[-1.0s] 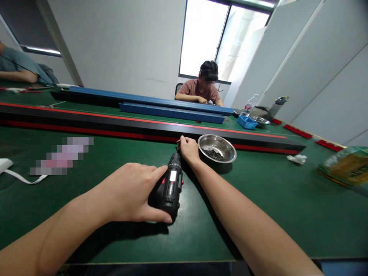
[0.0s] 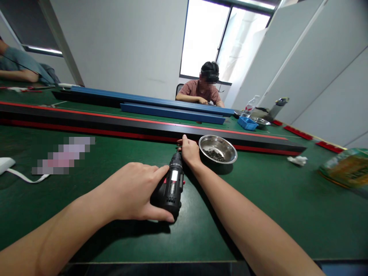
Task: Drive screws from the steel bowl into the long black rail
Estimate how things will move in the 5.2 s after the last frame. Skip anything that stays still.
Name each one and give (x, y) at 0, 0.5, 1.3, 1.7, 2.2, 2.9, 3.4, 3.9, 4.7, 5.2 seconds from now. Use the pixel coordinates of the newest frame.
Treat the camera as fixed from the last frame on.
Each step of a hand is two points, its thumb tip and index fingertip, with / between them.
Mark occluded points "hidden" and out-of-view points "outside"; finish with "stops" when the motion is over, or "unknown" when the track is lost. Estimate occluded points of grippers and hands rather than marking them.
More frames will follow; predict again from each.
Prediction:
black cordless drill: (171, 189) (175, 182) (174, 177) (174, 177) (173, 178) (172, 180) (173, 180) (173, 180) (171, 185) (171, 185)
left hand: (172, 217)/(170, 175) (177, 208)/(170, 170) (177, 198)/(171, 162) (177, 198)/(170, 162) (175, 197)/(170, 162) (174, 199)/(171, 164) (174, 199)/(170, 165) (173, 201)/(170, 167) (172, 207)/(170, 172) (171, 208)/(170, 171)
right hand: (184, 134)/(176, 144) (184, 134)/(178, 142) (183, 135)/(176, 143) (202, 122)/(197, 129) (212, 148)/(210, 147) (212, 147)/(211, 148) (214, 148)/(210, 147) (206, 139)/(201, 137) (177, 140)/(176, 142) (178, 137)/(175, 143)

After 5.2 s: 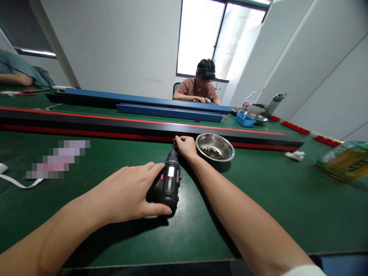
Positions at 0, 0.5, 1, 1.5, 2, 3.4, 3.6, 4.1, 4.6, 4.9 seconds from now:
black cordless drill: (168, 185) (168, 184) (170, 177) stops
left hand: (169, 209)/(168, 171) (170, 208)/(167, 172) (172, 197)/(166, 164) stops
right hand: (175, 137)/(173, 143) (176, 134)/(172, 140) (179, 134)/(175, 140) (179, 133)/(174, 140) (179, 133)/(174, 139) (208, 152)/(205, 151) (210, 154)/(205, 152) (211, 149)/(205, 147) stops

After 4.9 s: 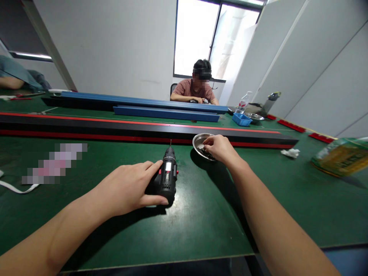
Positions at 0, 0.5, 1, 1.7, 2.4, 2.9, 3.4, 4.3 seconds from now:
right hand: (207, 147)/(202, 146) (210, 146)/(204, 144) (209, 147)/(204, 145) (207, 147)/(203, 145) (208, 149)/(203, 148) (210, 146)/(205, 145) (206, 143)/(204, 150) (207, 140)/(205, 146)

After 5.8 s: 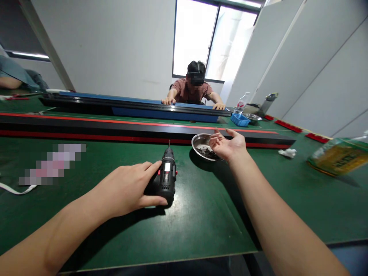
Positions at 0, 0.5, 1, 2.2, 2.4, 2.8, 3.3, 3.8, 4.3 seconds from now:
right hand: (225, 131)/(217, 129) (230, 130)/(218, 128) (229, 128)/(215, 131) (227, 129)/(217, 130) (222, 125)/(211, 132) (207, 132)/(207, 144) (205, 135)/(205, 147) (203, 136)/(202, 146) (203, 138)/(203, 148)

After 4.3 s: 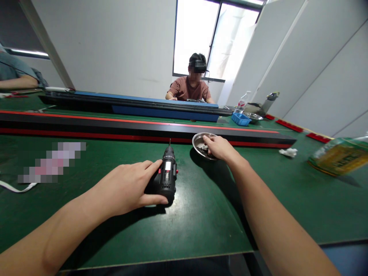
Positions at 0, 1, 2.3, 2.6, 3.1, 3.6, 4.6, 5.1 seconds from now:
black cordless drill: (166, 178) (165, 180) (161, 185) (160, 185) (161, 185) (163, 183) (163, 177) (164, 176)
left hand: (167, 198)/(163, 165) (165, 200)/(163, 168) (146, 193)/(162, 169) (148, 193)/(162, 169) (147, 193)/(162, 168) (151, 191)/(165, 165) (153, 185)/(156, 169) (152, 183)/(152, 170)
right hand: (204, 137)/(203, 147) (200, 138)/(199, 135) (170, 141)/(169, 139) (170, 141)/(169, 138) (174, 140)/(169, 138) stops

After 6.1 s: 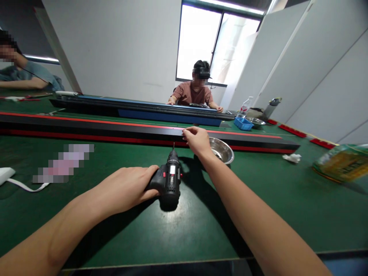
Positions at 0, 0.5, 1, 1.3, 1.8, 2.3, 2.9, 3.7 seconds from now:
right hand: (185, 132)/(182, 133) (211, 150)/(209, 149) (210, 156)/(207, 156) (209, 155)/(207, 155) (211, 150)/(207, 149) (211, 149)/(208, 148) (210, 145)/(209, 147) (211, 145)/(209, 145)

